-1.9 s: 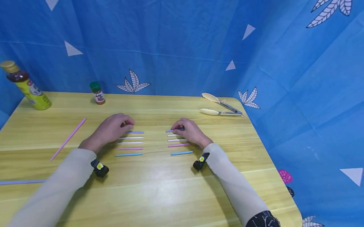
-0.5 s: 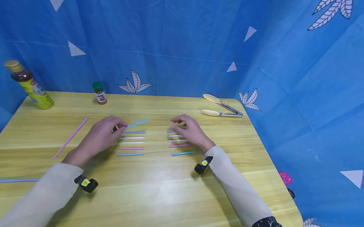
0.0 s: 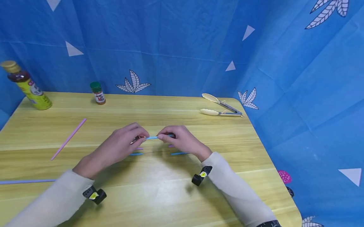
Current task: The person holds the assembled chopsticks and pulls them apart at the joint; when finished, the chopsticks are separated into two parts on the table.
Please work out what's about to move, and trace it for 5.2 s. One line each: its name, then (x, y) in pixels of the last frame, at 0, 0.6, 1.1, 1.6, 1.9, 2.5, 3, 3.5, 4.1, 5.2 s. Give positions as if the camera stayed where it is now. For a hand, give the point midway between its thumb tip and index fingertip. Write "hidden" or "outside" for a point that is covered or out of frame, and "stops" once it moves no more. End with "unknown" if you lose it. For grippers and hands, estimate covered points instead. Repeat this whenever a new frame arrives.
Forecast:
blue chopstick half (tip section): (140, 139) (145, 140) (128, 141) (126, 157) (128, 161) stops
blue chopstick half (handle section): (160, 137) (166, 139) (184, 140) (182, 159) (178, 162) (176, 159) stops
pink chopstick half (tip section): (61, 148) (61, 148) (61, 148) (61, 148) (61, 148) (61, 148) (61, 148) (61, 148) (61, 148) (87, 137)
pink chopstick half (handle section): (78, 127) (78, 127) (78, 127) (78, 127) (78, 127) (78, 127) (78, 127) (78, 127) (78, 127) (108, 125)
left hand: (147, 138) (151, 141) (135, 142) (134, 156) (134, 161) (136, 161) (135, 160) (136, 160) (118, 146) (97, 134)
right hand: (160, 137) (161, 141) (181, 141) (179, 159) (176, 163) (173, 159) (172, 158) (174, 157) (175, 157) (173, 146)

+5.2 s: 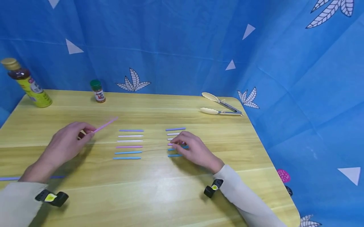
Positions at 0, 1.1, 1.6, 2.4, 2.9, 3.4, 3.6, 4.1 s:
pink chopstick half (tip section): (86, 136) (138, 145) (139, 147) (110, 144) (119, 159) (125, 163) stops
pink chopstick half (handle section): (108, 124) (160, 142) (162, 146) (194, 142) (183, 159) (179, 164) stops
left hand: (97, 132) (147, 145) (148, 147) (119, 144) (126, 159) (130, 163) stops
right hand: (173, 145) (156, 144) (159, 147) (190, 142) (181, 159) (178, 164) stops

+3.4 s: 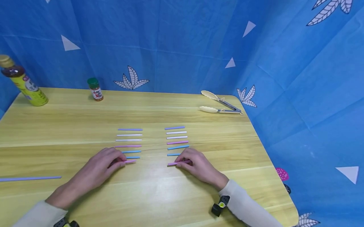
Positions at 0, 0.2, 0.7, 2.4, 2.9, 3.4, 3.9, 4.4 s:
purple chopstick half (tip section): (13, 179) (13, 179) (13, 179) (18, 180) (71, 159) (134, 154) (133, 149) (136, 151)
purple chopstick half (handle section): (46, 178) (46, 178) (46, 178) (49, 176) (98, 156) (159, 153) (162, 150) (162, 152)
left hand: (128, 163) (129, 163) (129, 163) (34, 174) (85, 158) (139, 154) (137, 149) (145, 151)
right hand: (177, 163) (177, 164) (177, 162) (177, 162) (176, 154) (159, 153) (163, 151) (159, 152)

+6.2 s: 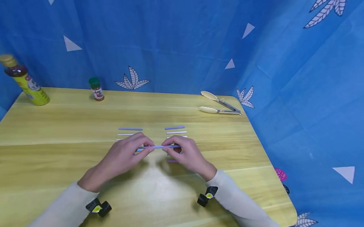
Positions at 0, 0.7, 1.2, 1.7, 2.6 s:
purple chopstick half (tip section): (148, 148) (129, 133) (121, 121) (125, 120) (133, 124)
purple chopstick half (handle section): (171, 146) (186, 133) (189, 120) (180, 119) (174, 123)
left hand: (155, 148) (136, 133) (130, 122) (131, 120) (138, 123)
right hand: (164, 148) (182, 133) (187, 121) (180, 119) (174, 123)

